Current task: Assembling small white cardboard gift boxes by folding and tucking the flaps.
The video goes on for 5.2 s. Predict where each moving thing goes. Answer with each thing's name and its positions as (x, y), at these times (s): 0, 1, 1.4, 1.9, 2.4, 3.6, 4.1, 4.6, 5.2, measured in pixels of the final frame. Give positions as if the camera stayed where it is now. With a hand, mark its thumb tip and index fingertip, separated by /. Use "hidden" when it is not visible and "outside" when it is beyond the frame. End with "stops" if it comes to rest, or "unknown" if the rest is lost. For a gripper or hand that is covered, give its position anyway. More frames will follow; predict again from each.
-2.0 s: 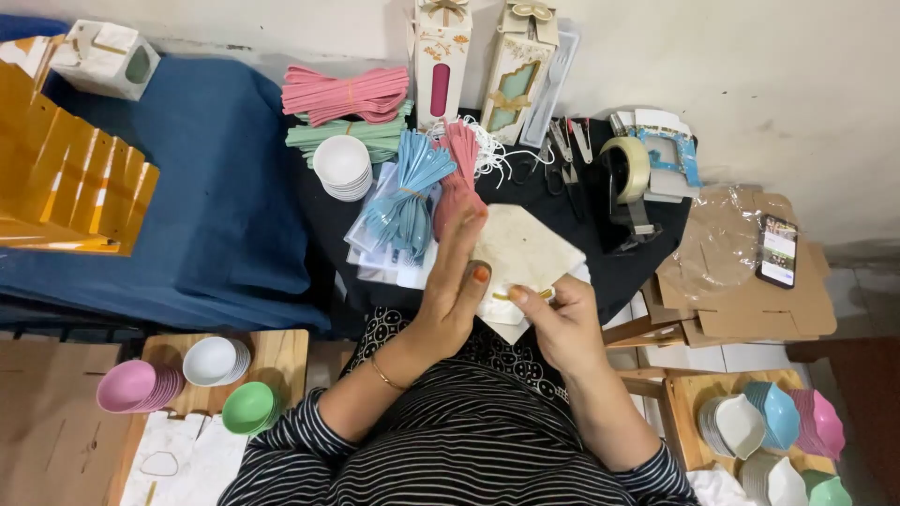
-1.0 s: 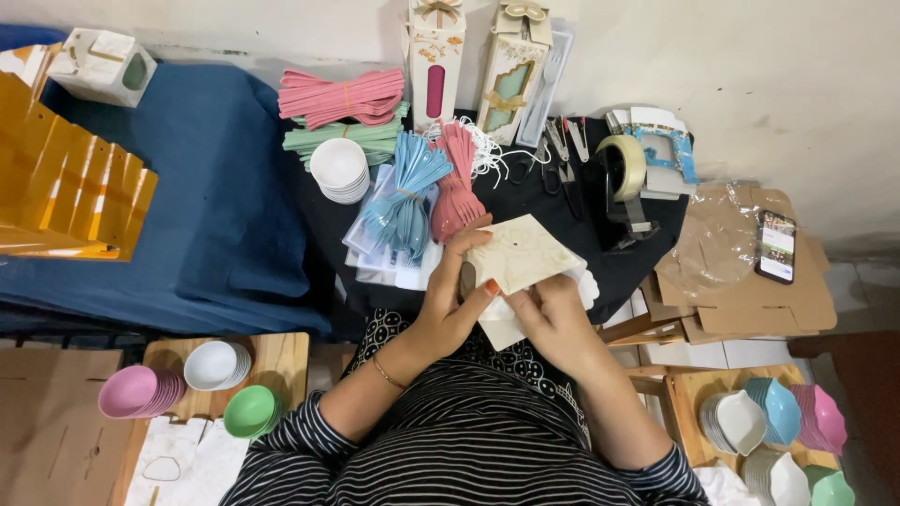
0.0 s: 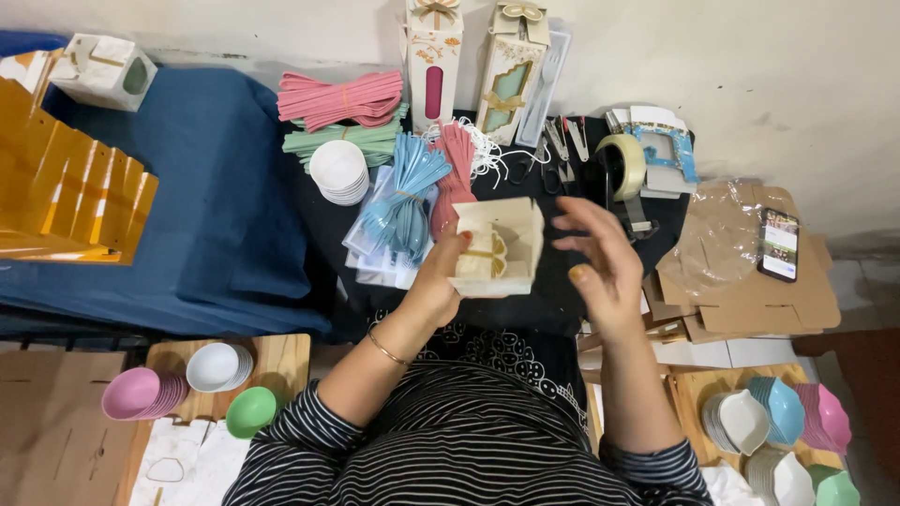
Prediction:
small white cardboard gift box with gold bow: (496, 249) (511, 251) (518, 252) (512, 265) (512, 274) (506, 284) (487, 264) (505, 272) (509, 316)
left hand: (475, 229)/(476, 213) (473, 231)/(478, 222) (497, 263)/(481, 222) (496, 279)/(480, 221) (500, 301)/(486, 244) (511, 307)/(509, 285) (462, 257)/(453, 240) (506, 286)/(477, 249) (499, 302)/(524, 254)
right hand: (572, 270)/(565, 204) (500, 295)/(508, 269) (507, 289)/(509, 281) (547, 291)/(564, 279) (525, 279)/(526, 281) (522, 292)/(517, 280) (610, 298)/(603, 215) (550, 272)/(550, 244) (528, 309)/(516, 293)

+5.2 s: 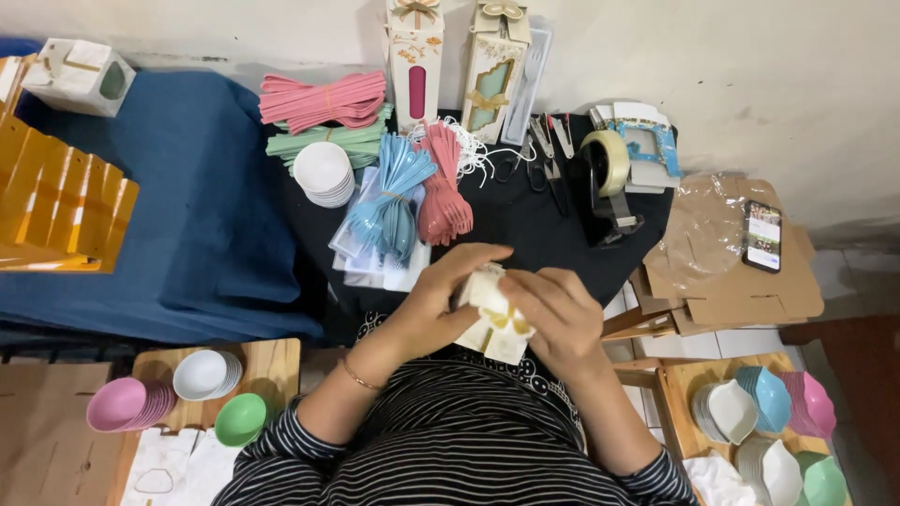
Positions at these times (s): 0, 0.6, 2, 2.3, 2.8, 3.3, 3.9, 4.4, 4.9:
small white cardboard gift box with gold bow: (495, 313) (496, 304) (491, 314) (477, 291) (490, 274) (496, 269) (525, 255) (525, 248) (518, 252)
left hand: (485, 300)/(508, 251) (493, 302)/(497, 289) (490, 292)/(498, 284) (456, 247)/(471, 242) (500, 320)/(474, 220) (500, 322)/(490, 229) (512, 302)/(502, 205) (508, 299)/(493, 204) (494, 271)/(488, 207)
right hand: (513, 306)/(501, 291) (512, 317)/(513, 280) (500, 289)/(496, 279) (486, 323)/(499, 249) (495, 303)/(522, 231) (518, 269)/(530, 232) (564, 257)/(569, 214) (565, 264)/(581, 213) (529, 284)/(585, 228)

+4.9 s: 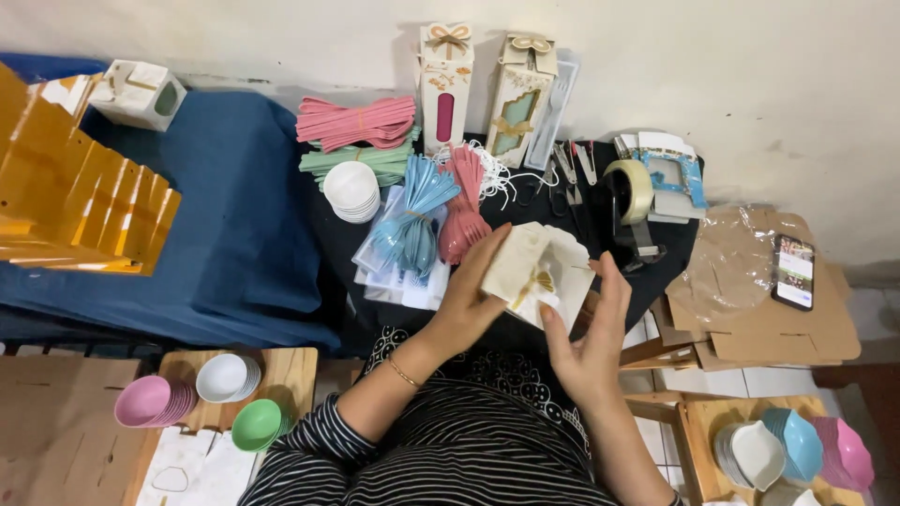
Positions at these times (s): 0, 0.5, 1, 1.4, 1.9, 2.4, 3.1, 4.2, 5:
small white cardboard gift box with gold bow: (539, 274) (531, 291) (546, 313) (543, 304) (535, 291) (523, 286) (526, 329) (510, 378) (489, 365)
left hand: (514, 291)/(510, 228) (524, 305)/(516, 241) (526, 328)/(555, 332) (486, 321)/(511, 271) (531, 342)/(540, 321) (510, 317)/(529, 283) (521, 297)/(511, 293) (523, 374)/(517, 331) (488, 365)/(503, 327)
right hand: (548, 307)/(608, 254) (578, 314)/(605, 269) (572, 364)/(581, 263) (546, 362)/(606, 274) (566, 326)/(555, 296) (550, 323)/(545, 309) (562, 303)/(548, 292) (523, 336)/(523, 331) (513, 391)/(503, 371)

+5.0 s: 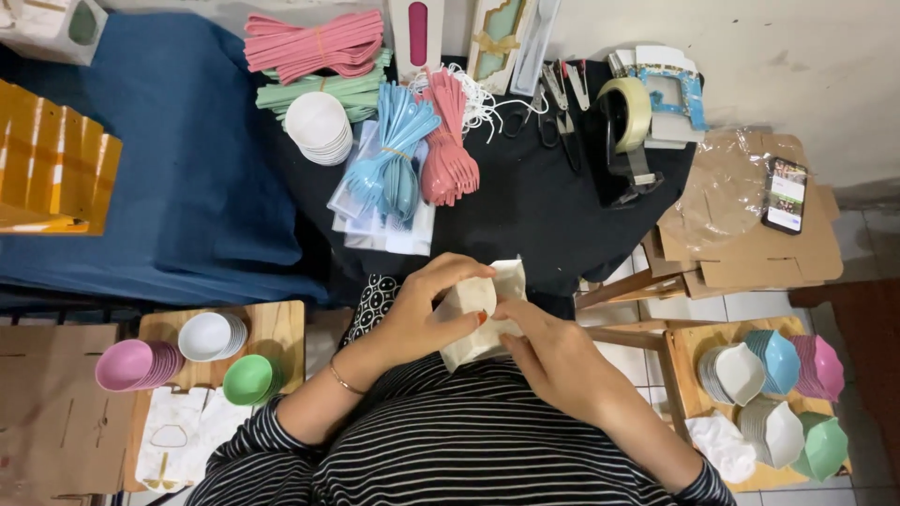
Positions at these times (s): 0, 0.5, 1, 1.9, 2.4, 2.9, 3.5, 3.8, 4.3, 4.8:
small white cardboard gift box with gold bow: (481, 313) (485, 303) (488, 304) (476, 315) (465, 312) (476, 323) (475, 337) (473, 340) (467, 343) (474, 319)
left hand: (480, 313)/(495, 274) (491, 294)/(494, 270) (487, 279)/(484, 281) (486, 305)/(478, 288) (466, 280)/(460, 279) (471, 321)/(459, 307) (496, 308)/(506, 308) (486, 311)/(498, 320) (470, 317)/(481, 327) (491, 279)/(497, 290)
right hand: (507, 338)/(496, 318) (505, 323)/(501, 300) (528, 313)/(508, 309) (501, 322)/(488, 319) (479, 310)/(469, 312) (516, 323)/(513, 304) (511, 329)/(515, 329) (514, 328)/(515, 331) (502, 328)/(499, 335) (525, 297)/(527, 298)

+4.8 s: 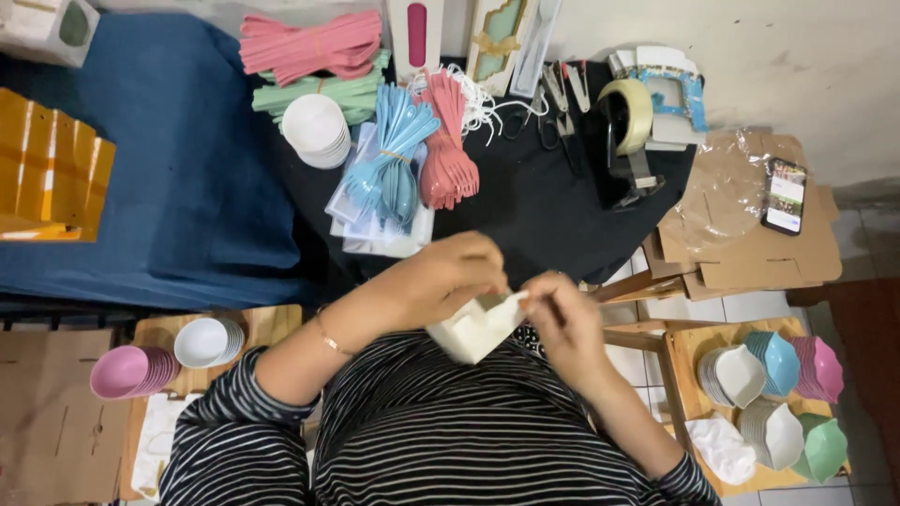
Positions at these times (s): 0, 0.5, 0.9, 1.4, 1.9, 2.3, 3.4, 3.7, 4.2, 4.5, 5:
small white cardboard gift box with gold bow: (475, 322) (531, 251) (523, 247) (521, 230) (514, 227) (506, 241) (509, 253) stops
left hand: (493, 283)/(499, 294) (550, 202)/(561, 209) (534, 198)/(557, 210) (533, 210)/(532, 166) (518, 252)/(497, 191) (529, 246)/(500, 207) (514, 219)/(525, 207) (517, 230)/(523, 212) (512, 230)/(523, 207) (512, 232)/(530, 208) (502, 270)/(526, 195)
right hand: (527, 300)/(529, 301) (570, 209)/(567, 222) (571, 202)/(561, 214) (549, 211)/(549, 217) (556, 228)/(553, 233) (536, 245)/(533, 249) (541, 255)/(541, 219) (537, 253)/(532, 216) (528, 251)/(524, 248) (524, 240)/(524, 235) (529, 243)/(518, 230)

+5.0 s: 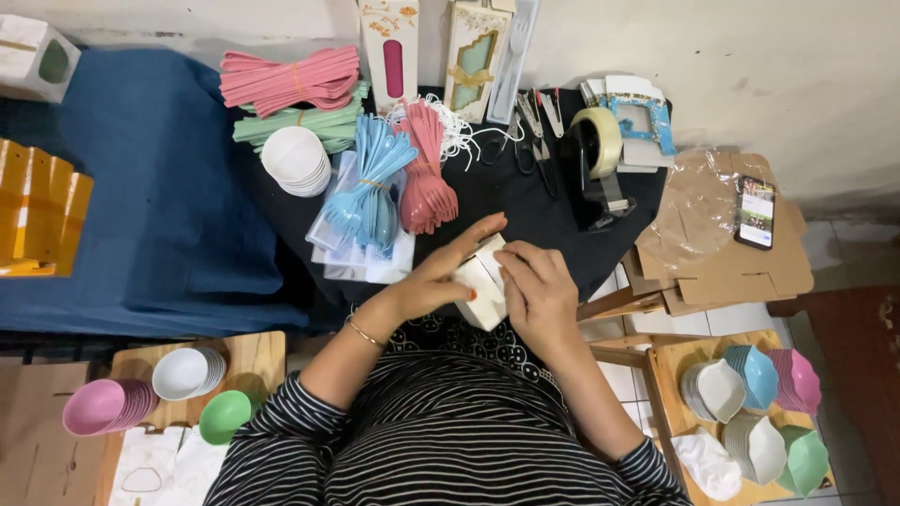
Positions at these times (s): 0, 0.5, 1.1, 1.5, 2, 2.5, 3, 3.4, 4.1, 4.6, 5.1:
small white cardboard gift box with gold bow: (484, 282) (518, 270) (514, 246) (495, 273) (485, 322) (518, 238) (520, 238) (513, 237) (502, 226) (495, 234) (497, 241)
left hand: (481, 294)/(501, 221) (513, 314)/(516, 213) (538, 316)/(506, 241) (474, 283)/(486, 221) (469, 302)/(488, 288) (497, 222)/(514, 208) (504, 217)/(514, 208) (500, 216)/(518, 204) (485, 196)/(493, 171) (478, 216)/(462, 210) (472, 219)/(505, 234)
right hand: (506, 267)/(495, 255) (568, 255)/(562, 232) (533, 278)/(524, 273) (525, 298)/(512, 293) (515, 312)/(503, 300) (537, 207)/(530, 203) (550, 224)/(550, 190) (536, 213)/(531, 204) (531, 255)/(528, 248) (528, 248)/(523, 241) (533, 238)/(526, 229)

